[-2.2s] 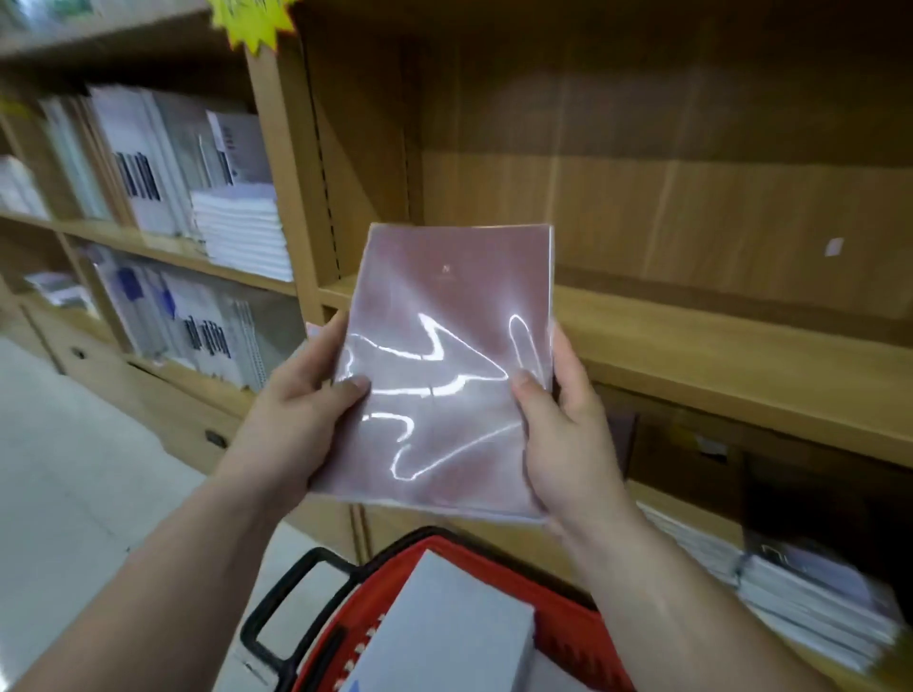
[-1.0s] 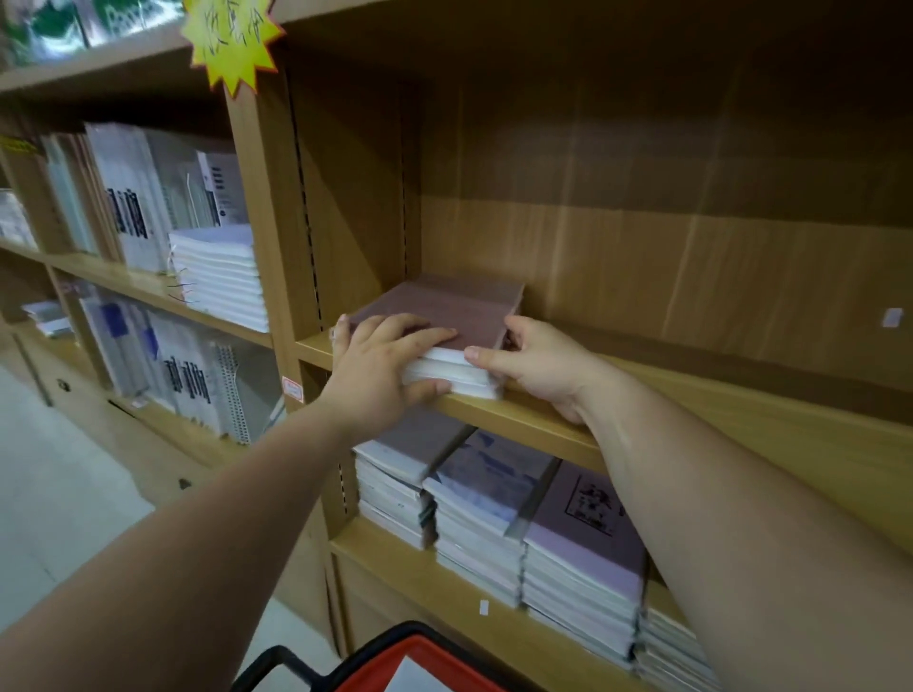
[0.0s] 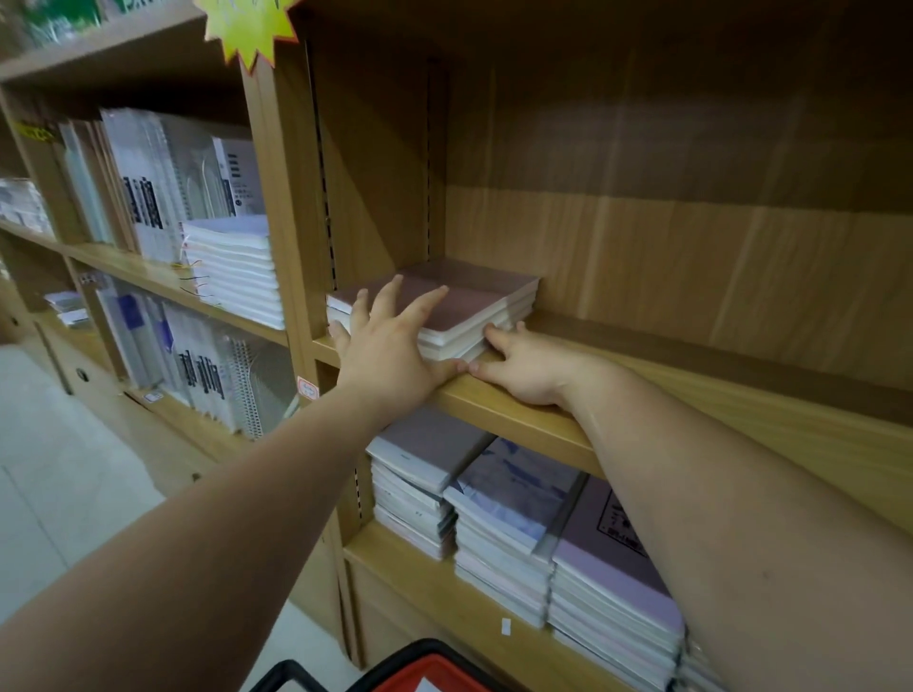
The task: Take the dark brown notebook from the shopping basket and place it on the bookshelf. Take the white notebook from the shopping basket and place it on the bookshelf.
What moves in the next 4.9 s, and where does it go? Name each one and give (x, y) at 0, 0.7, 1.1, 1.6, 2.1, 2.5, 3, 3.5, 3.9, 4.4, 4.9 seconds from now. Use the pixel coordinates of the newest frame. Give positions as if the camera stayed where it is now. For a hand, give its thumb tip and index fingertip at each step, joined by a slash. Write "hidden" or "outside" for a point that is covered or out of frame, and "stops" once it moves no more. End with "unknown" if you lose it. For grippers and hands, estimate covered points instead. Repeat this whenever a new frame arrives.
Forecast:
white notebook stack with blue triangle: (427, 686) (427, 686) (427, 686) outside outside outside outside (604, 404) (583, 379) (566, 345) (562, 338)
left hand: (468, 356)/(443, 283) (464, 356)/(426, 291) (438, 676)/(390, 582) outside outside outside outside (488, 430)/(532, 379) (506, 430)/(471, 367) (492, 385)/(462, 322) (462, 353)/(435, 312)
right hand: (464, 362)/(490, 324) (486, 330)/(504, 355) (480, 520)/(488, 433) outside outside outside outside/(611, 659) (700, 390)/(710, 333) (647, 347)/(677, 320) (570, 429)/(603, 351) (556, 384)/(570, 346)

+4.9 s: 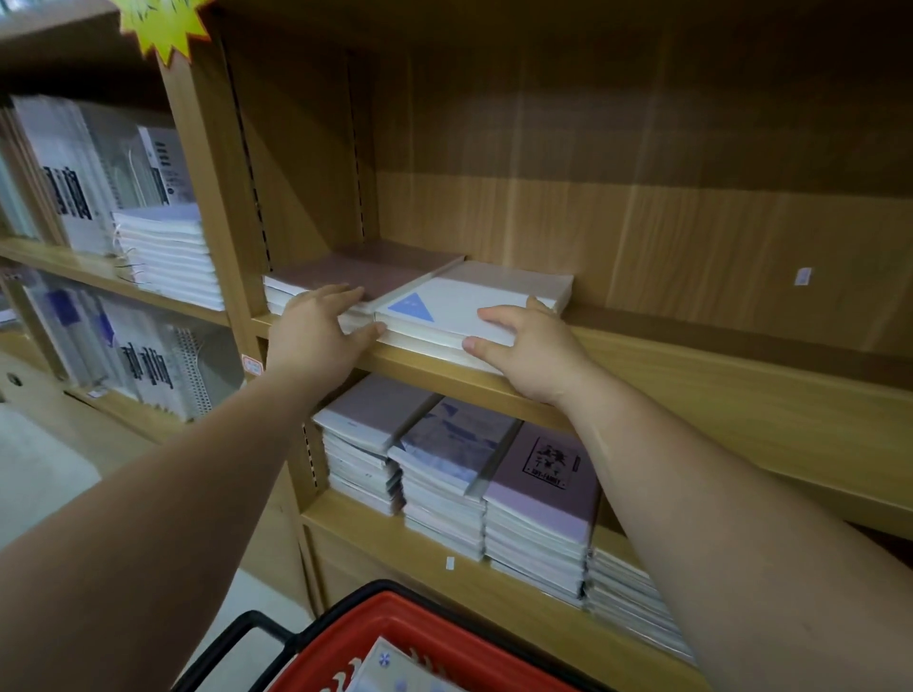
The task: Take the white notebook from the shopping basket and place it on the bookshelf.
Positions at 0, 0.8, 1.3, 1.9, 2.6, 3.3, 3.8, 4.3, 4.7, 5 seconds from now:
light blue patterned notebook stack: (397, 673) (397, 673) outside outside outside (488, 453) (648, 354) (622, 346) (613, 338) (613, 337)
left hand: (384, 319)/(360, 285) (363, 654)/(338, 581) outside outside outside (401, 488)/(392, 366) (572, 404)/(554, 358) (564, 381)/(524, 290) (569, 360)/(544, 316) (556, 366)/(529, 312)
right hand: (461, 339)/(477, 309) outside/(443, 616) outside outside outside (582, 448)/(617, 362) (725, 357)/(706, 337) (699, 329)/(705, 334) (663, 350)/(674, 337) (699, 321)/(729, 292)

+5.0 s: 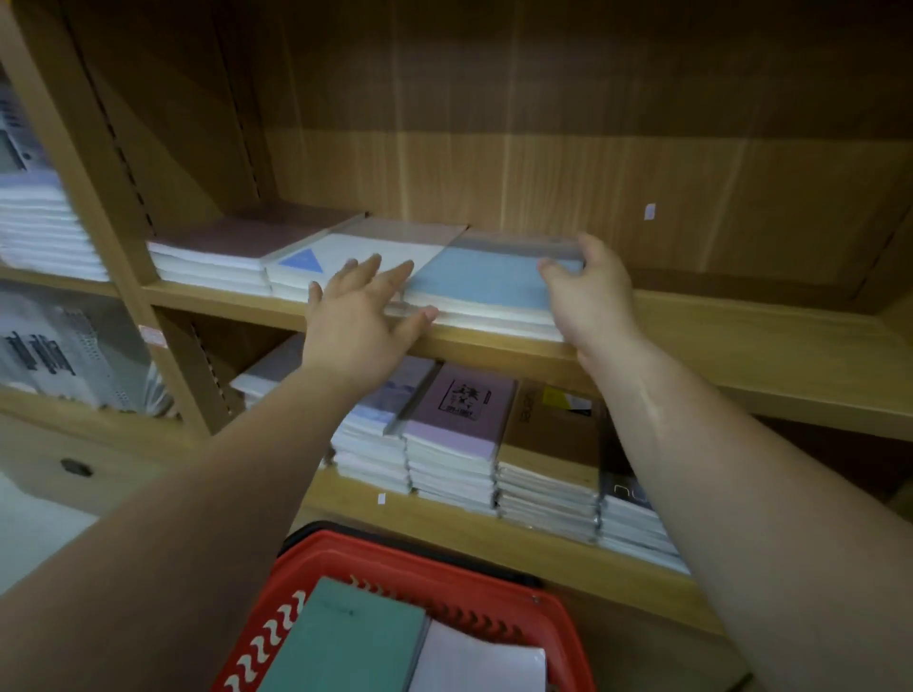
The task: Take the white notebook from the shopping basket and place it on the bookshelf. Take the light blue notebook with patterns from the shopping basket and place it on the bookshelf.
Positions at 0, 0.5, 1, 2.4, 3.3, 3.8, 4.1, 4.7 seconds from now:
white notebook with blue triangle: (478, 663) (478, 663) outside outside outside outside outside outside
green notebook stack: (349, 642) (349, 642) (349, 642) (349, 642) (349, 642) (279, 645) (288, 647) (298, 586)
left hand: (429, 303)/(406, 258) outside/(400, 657) outside outside/(404, 663) (301, 685)/(289, 627) outside/(271, 651) outside/(300, 644) (305, 685)/(306, 589)
right hand: (546, 254)/(575, 228) (457, 662)/(474, 607) outside outside/(482, 628) outside/(431, 656) outside/(428, 648) outside/(429, 650) (388, 665)/(409, 616)

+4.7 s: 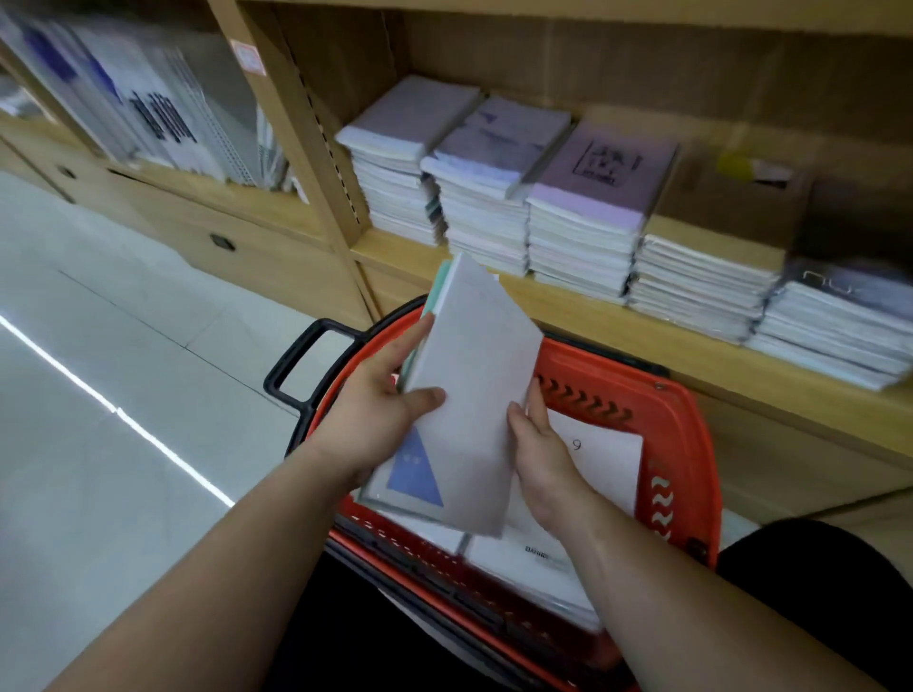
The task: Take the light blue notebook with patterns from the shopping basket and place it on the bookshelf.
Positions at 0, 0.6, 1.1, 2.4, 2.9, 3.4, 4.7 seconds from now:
white notebook with blue triangle: (459, 399) (472, 116) outside outside outside outside outside
green notebook stack: (432, 297) (672, 142) outside outside stops
left hand: (436, 397)/(433, 322) (324, 68)/outside outside outside outside outside (477, 375)/(459, 329)
right hand: (506, 404)/(526, 372) (623, 68)/outside unknown

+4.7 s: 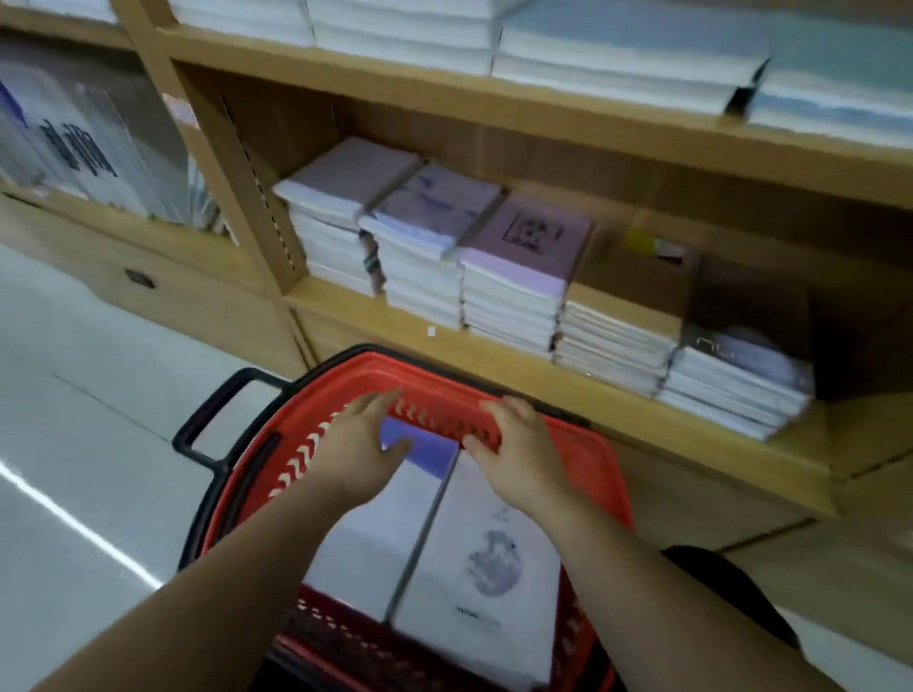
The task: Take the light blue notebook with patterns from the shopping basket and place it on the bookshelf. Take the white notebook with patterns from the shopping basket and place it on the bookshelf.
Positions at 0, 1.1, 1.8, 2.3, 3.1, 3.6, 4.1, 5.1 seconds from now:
white notebook with moon picture: (488, 564) (502, 565) (509, 572) (480, 524) (369, 508) (386, 516) (404, 465) outside
white notebook with purple band: (378, 528) (378, 528) (378, 528) (378, 528) (368, 581) (362, 617) (382, 596) (743, 17)
plain white notebook: hidden hidden hidden hidden hidden (372, 600) (398, 565) (629, 98)
left hand: (410, 437)/(394, 390) (459, 544)/(440, 511) (467, 540)/(471, 506) (438, 508)/(449, 435) (342, 488)/(330, 446) (352, 516)/(360, 450) (358, 475)/(362, 391) outside
right hand: (465, 434)/(483, 401) (514, 556)/(570, 540) (518, 559)/(563, 527) (509, 503)/(541, 492) (398, 527)/(450, 488) (417, 515)/(433, 480) (468, 461)/(480, 405) outside

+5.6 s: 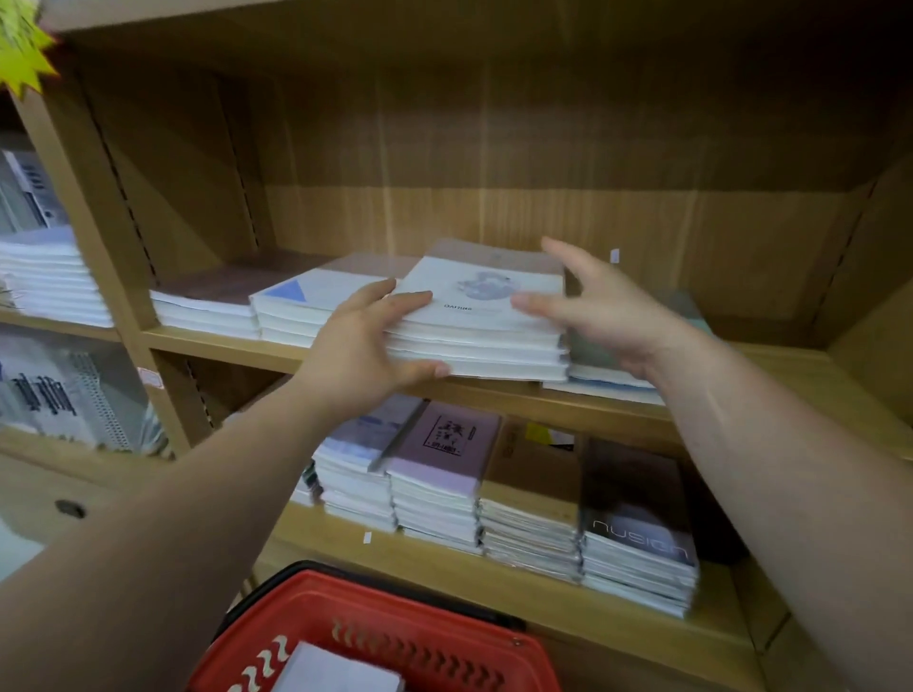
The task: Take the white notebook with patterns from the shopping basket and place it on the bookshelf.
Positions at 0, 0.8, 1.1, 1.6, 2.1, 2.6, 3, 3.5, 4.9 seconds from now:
white notebook with moon picture: (482, 288) (504, 280) (591, 279) (679, 311) (718, 294) (709, 299) (589, 253) (263, 272) (226, 266)
white notebook with purple band: (478, 355) (431, 302) stops
plain white notebook: (478, 342) (494, 329) (568, 345) (567, 323) (643, 342) (641, 355) (622, 327) stops
left hand: (449, 371)/(427, 292) (458, 296)/(434, 245) (545, 290)/(535, 242) (602, 365)/(569, 267) (635, 354)/(617, 326) (645, 363)/(582, 325) (527, 299)/(508, 243) (206, 279)/(227, 269) (241, 300)/(242, 265)
right hand: (507, 303)/(536, 249) (515, 258)/(530, 262) (619, 268)/(638, 256) (726, 330)/(762, 301) (774, 287)/(788, 275) (771, 295)/(794, 270) (644, 251)/(660, 215) (300, 251)/(325, 259) (284, 302)/(289, 286)

